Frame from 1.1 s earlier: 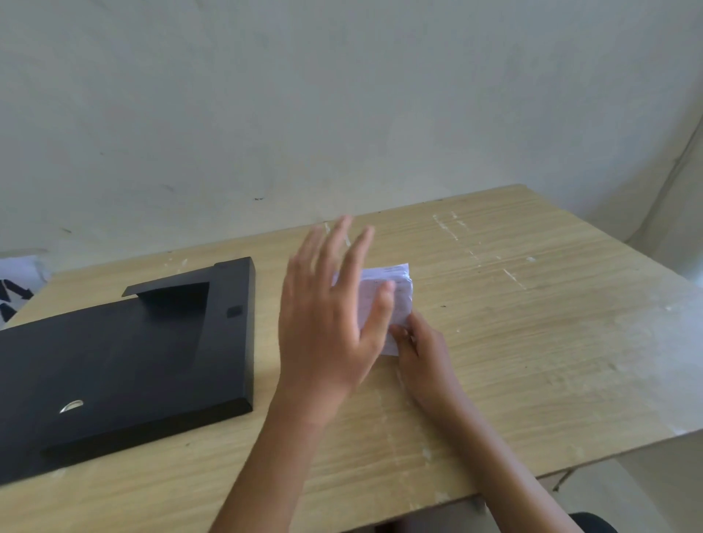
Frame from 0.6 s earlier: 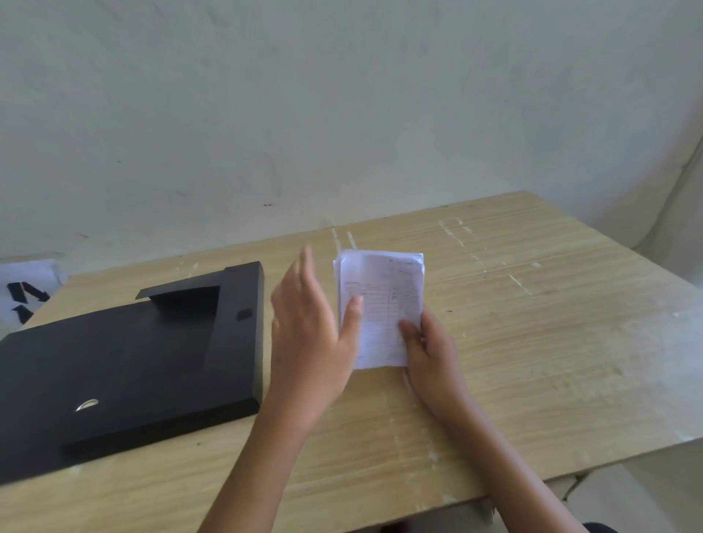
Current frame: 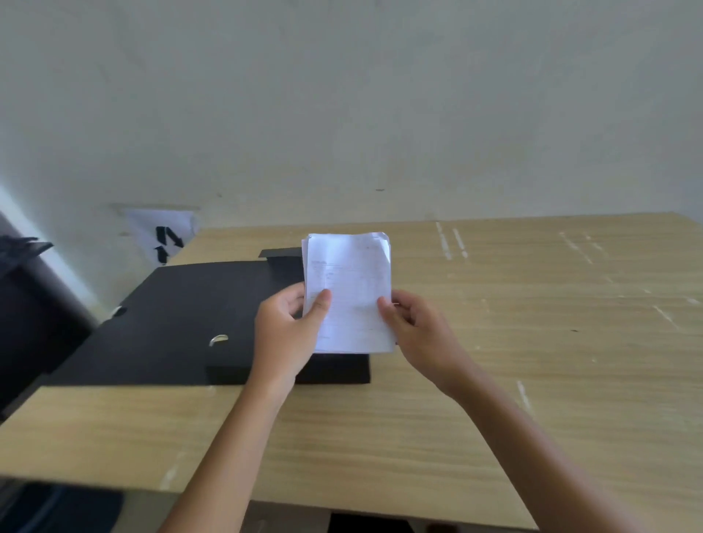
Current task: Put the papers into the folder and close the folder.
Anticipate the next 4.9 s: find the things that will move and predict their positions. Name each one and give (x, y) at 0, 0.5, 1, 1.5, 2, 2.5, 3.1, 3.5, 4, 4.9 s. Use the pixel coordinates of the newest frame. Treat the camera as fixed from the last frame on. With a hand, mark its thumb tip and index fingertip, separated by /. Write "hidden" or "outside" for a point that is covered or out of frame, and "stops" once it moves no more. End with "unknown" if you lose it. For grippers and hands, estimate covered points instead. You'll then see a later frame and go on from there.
stack of folded white papers: (348, 292) (261, 291) (313, 302) (314, 306) (307, 308) stops
black box folder: (247, 319) (247, 319) (247, 319) (247, 319) (277, 315) (282, 314) (282, 313) (281, 313) (311, 307) (350, 301)
left hand: (327, 291)/(331, 285) (246, 287)/(245, 292) (311, 297)/(294, 310) (308, 285)/(305, 304) (147, 355)/(132, 338) (94, 357)/(62, 353) (96, 359)/(66, 380) (105, 361)/(59, 376) (146, 357)/(101, 387) (225, 236)/(225, 217)
right hand: (382, 299)/(368, 310) (339, 340)/(338, 314) (341, 340)/(339, 316) (342, 332)/(338, 310) (242, 366)/(234, 337) (256, 373)/(246, 348) (250, 370)/(242, 343) (247, 367)/(238, 340) (295, 357)/(280, 331) (431, 308)/(441, 286)

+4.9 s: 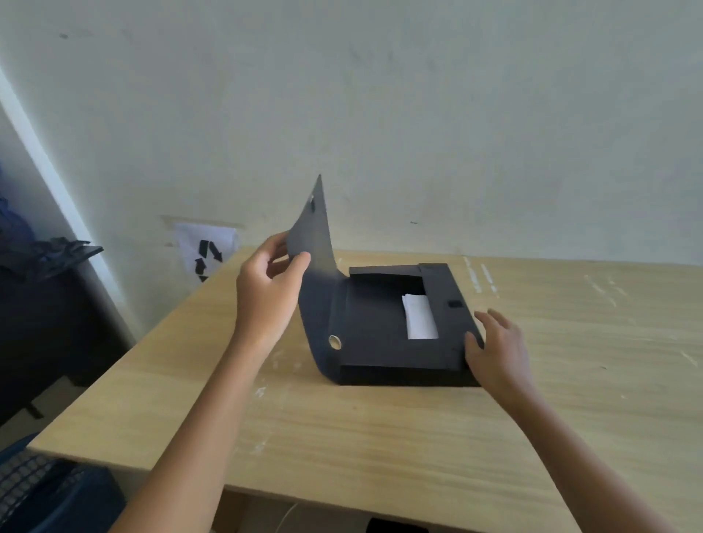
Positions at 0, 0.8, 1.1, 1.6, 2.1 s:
black box folder: (390, 322) (409, 325) (408, 325) (439, 310) (465, 286)
left hand: (303, 253)/(305, 236) (488, 373)/(483, 346) (463, 390)/(454, 338) (440, 352)/(421, 317) (466, 309)/(454, 286)
right hand: (469, 334)/(477, 315) (486, 318)/(474, 312) (474, 330)/(468, 316) (472, 363)/(478, 319) (488, 324)/(503, 291)

